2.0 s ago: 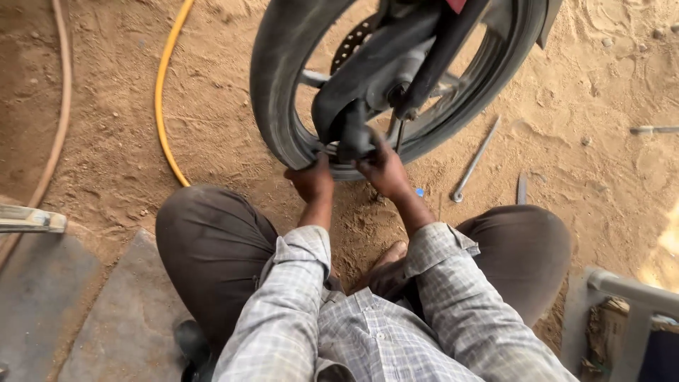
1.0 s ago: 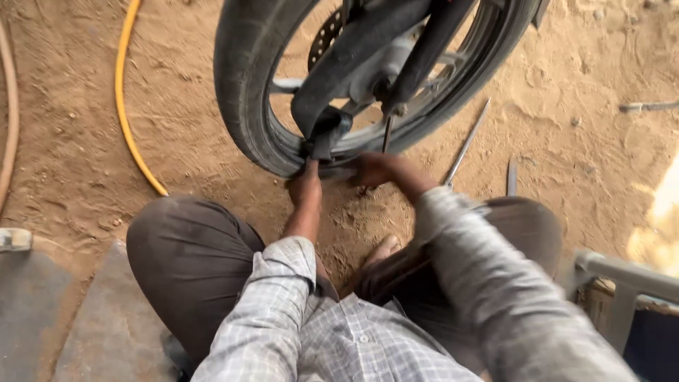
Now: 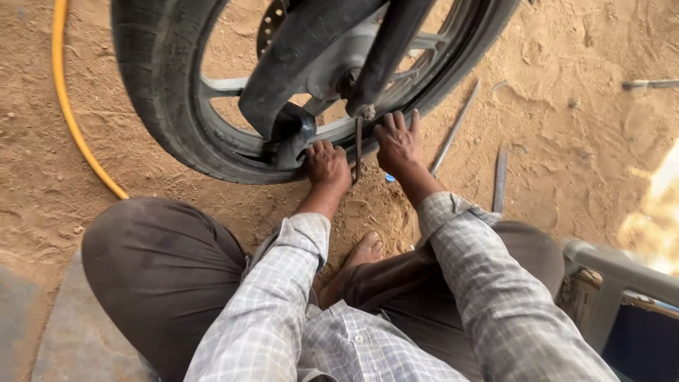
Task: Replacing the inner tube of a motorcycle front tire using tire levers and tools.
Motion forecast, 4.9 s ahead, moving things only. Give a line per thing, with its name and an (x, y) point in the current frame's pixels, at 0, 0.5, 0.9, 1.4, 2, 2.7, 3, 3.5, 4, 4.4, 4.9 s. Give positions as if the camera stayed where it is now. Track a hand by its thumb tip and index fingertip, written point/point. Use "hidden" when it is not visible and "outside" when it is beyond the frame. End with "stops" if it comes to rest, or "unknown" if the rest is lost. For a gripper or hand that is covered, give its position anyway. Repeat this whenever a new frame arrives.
motorcycle front wheel with tire: (318, 58) (323, 57) (345, 78) (345, 78) (361, 50) (351, 34) (356, 40) (347, 39) (341, 53) (349, 58) (342, 60)
black rubber inner tube: (286, 69) (286, 69) (287, 55) (309, 63) (365, 84) (347, 72) (311, 81) (297, 75) (293, 78) (303, 86) (289, 84)
left hand: (341, 174)/(336, 160) (339, 174)/(329, 157) (288, 117)/(261, 108) (264, 97)/(264, 85) (220, 88)/(93, 73) (256, 154)/(192, 154) (268, 159)/(200, 158) (266, 164)/(195, 166) (264, 163)/(196, 164) (267, 165)/(200, 167) (221, 155)/(144, 151)
right hand: (392, 146)/(378, 136) (386, 144)/(382, 137) (358, 181)/(361, 175) (311, 146)/(322, 100) (329, 96)/(329, 65) (292, 142)/(298, 129) (287, 160)/(288, 149) (283, 174)/(285, 166) (319, 146)/(325, 143) (329, 166)/(326, 161) (315, 148)/(310, 138)

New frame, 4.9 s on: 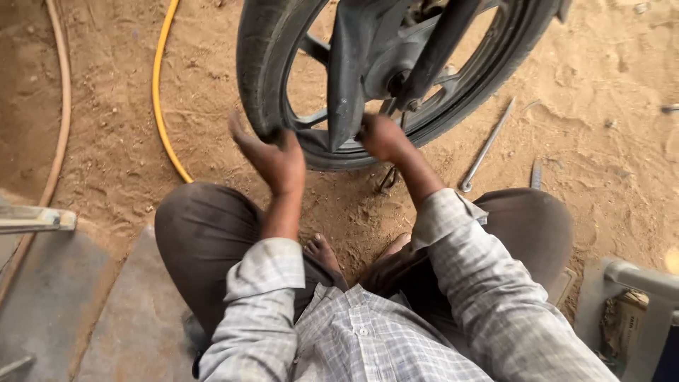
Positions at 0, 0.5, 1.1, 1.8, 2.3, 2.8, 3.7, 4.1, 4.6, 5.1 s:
motorcycle front wheel with tire: (393, 55) (409, 38) (397, 42) (402, 46) (390, 46) (391, 54) (390, 61) (391, 49) (383, 59) (381, 49)
black rubber inner tube: (346, 76) (365, 58) (322, 79) (316, 68) stops
left hand: (286, 127)/(233, 115) (316, 37)/outside (295, 114)/(239, 101) (303, 119)/(243, 103) (338, 167)/(339, 159) (330, 152)/(332, 134) (340, 155)/(341, 150) (348, 139)/(349, 131) (308, 44)/outside (297, 57)/(231, 27)
right hand: (359, 135)/(355, 128) (361, 109)/(358, 117) (343, 117)/(339, 104) (328, 136)/(324, 133) (372, 158)/(371, 133) (374, 163)/(370, 142) (374, 163)/(374, 156) (389, 176)/(391, 175) (347, 173)/(347, 154) (353, 163)/(354, 144)

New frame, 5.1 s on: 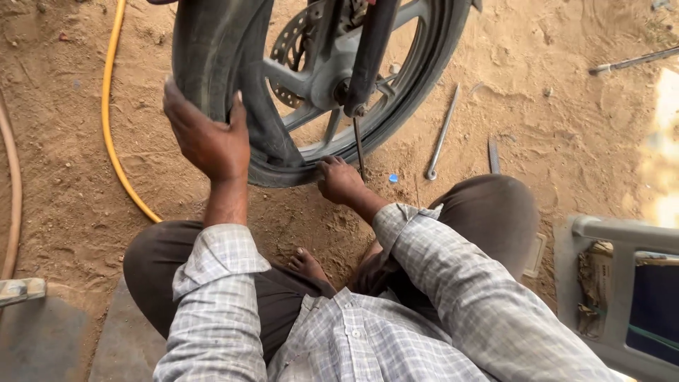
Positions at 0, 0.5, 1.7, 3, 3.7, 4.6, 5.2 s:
motorcycle front wheel with tire: (324, 72) (313, 76) (336, 79) (340, 76) (338, 68) (324, 81) (330, 79)
black rubber inner tube: (257, 106) (257, 106) (260, 143) (248, 150) (238, 154) (233, 133) (236, 131)
left hand: (241, 97)/(168, 84) (235, 130)/(167, 124) (232, 158)/(202, 159) (272, 185)/(222, 197) (283, 178)/(256, 192) (279, 180)/(282, 170) (290, 188)/(286, 188)
right hand: (323, 183)/(319, 164) (329, 212)/(327, 199) (313, 193)/(312, 176) (287, 189)/(287, 187) (303, 174)/(309, 162) (323, 190)/(325, 163) (322, 195)/(320, 173)

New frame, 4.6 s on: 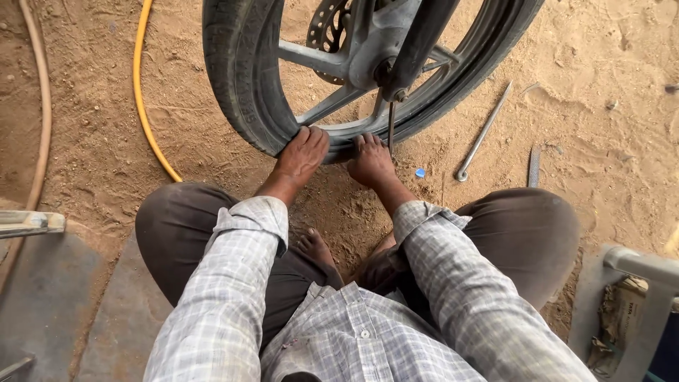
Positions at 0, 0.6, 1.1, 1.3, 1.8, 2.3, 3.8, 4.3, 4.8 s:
motorcycle front wheel with tire: (371, 48) (378, 47) (393, 35) (395, 33) (382, 45) (395, 31) (375, 50) (382, 35) (385, 39)
black rubber inner tube: (272, 85) (276, 85) (288, 86) (290, 77) hidden hidden hidden hidden hidden
left hand: (308, 145)/(313, 135) (317, 155)/(314, 155) (314, 153)/(315, 150) (289, 144)/(306, 126) (264, 125)/(277, 113) (303, 146)/(317, 132) (321, 165)/(320, 151) (319, 146)/(321, 142) (299, 151)/(296, 141)
right hand: (350, 163)/(357, 135) (348, 168)/(350, 145) (348, 164)/(354, 142) (324, 157)/(329, 134) (285, 163)/(299, 142) (329, 159)/(339, 145) (360, 165)/(355, 147) (335, 165)/(334, 143) (304, 168)/(310, 143)

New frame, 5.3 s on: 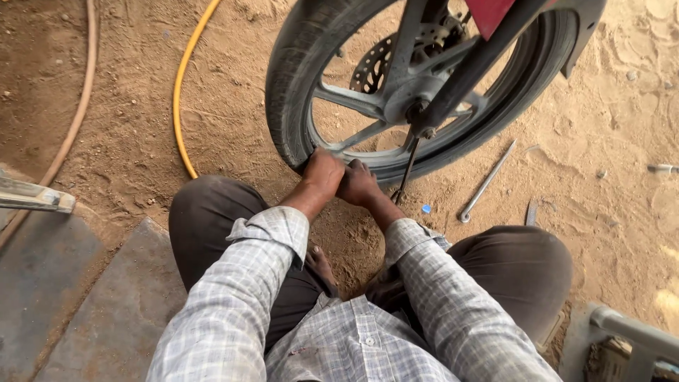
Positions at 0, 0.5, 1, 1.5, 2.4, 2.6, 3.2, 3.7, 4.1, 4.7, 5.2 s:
motorcycle front wheel with tire: (414, 85) (404, 87) (392, 93) (394, 97) (414, 90) (412, 89) (409, 92) (415, 91) (411, 92) (407, 91) (410, 83)
steel tire lever with ring end: (489, 180) (489, 180) (493, 174) (492, 175) (524, 156) (520, 132) (522, 160) (473, 123) (471, 89) (567, 179) (534, 104)
left hand: (323, 180)/(321, 171) (341, 173)/(339, 173) (373, 175)/(363, 164) (369, 172)/(359, 162) (329, 83)/(268, 55) (321, 83)/(264, 62) (307, 91)/(269, 75) (305, 95)/(270, 76) (317, 132)/(269, 109) (308, 115)/(275, 99) (322, 78)/(276, 61)
right hand: (330, 187)/(339, 167) (352, 188)/(351, 174) (463, 212)/(464, 219) (460, 207)/(464, 217) (509, 194)/(499, 192) (527, 175)/(506, 176) (507, 210)/(491, 205) (484, 175)/(477, 173) (477, 132)/(469, 127) (612, 239)/(603, 224) (552, 134)/(544, 127)

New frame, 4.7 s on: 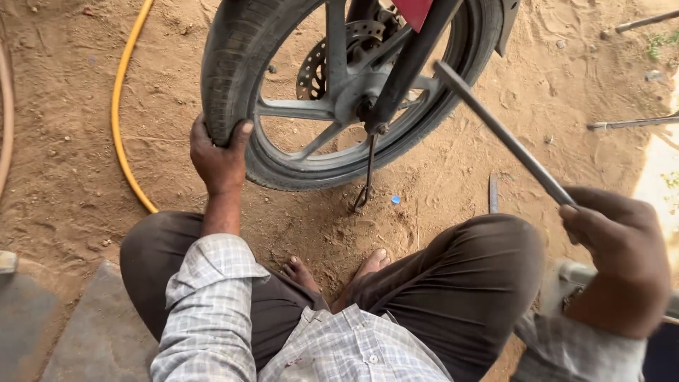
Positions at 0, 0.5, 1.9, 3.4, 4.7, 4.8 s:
motorcycle front wheel with tire: (352, 85) (353, 76) (353, 77) (350, 70) (355, 69) (362, 67)
steel tire lever with ring end: (520, 151) (477, 82) (457, 61) (475, 82) (349, 139) (354, 134)
left hand: (253, 126)/(217, 113) (260, 85)/(209, 73) (258, 120)/(194, 107) (261, 110)/(200, 99) (264, 121)/(199, 102) (264, 123)/(202, 101)
right hand: (567, 205)/(558, 191) (498, 111)/(490, 104) (476, 79)/(466, 59) (515, 111)/(504, 84) (345, 146)/(365, 148) (342, 143)/(367, 142)

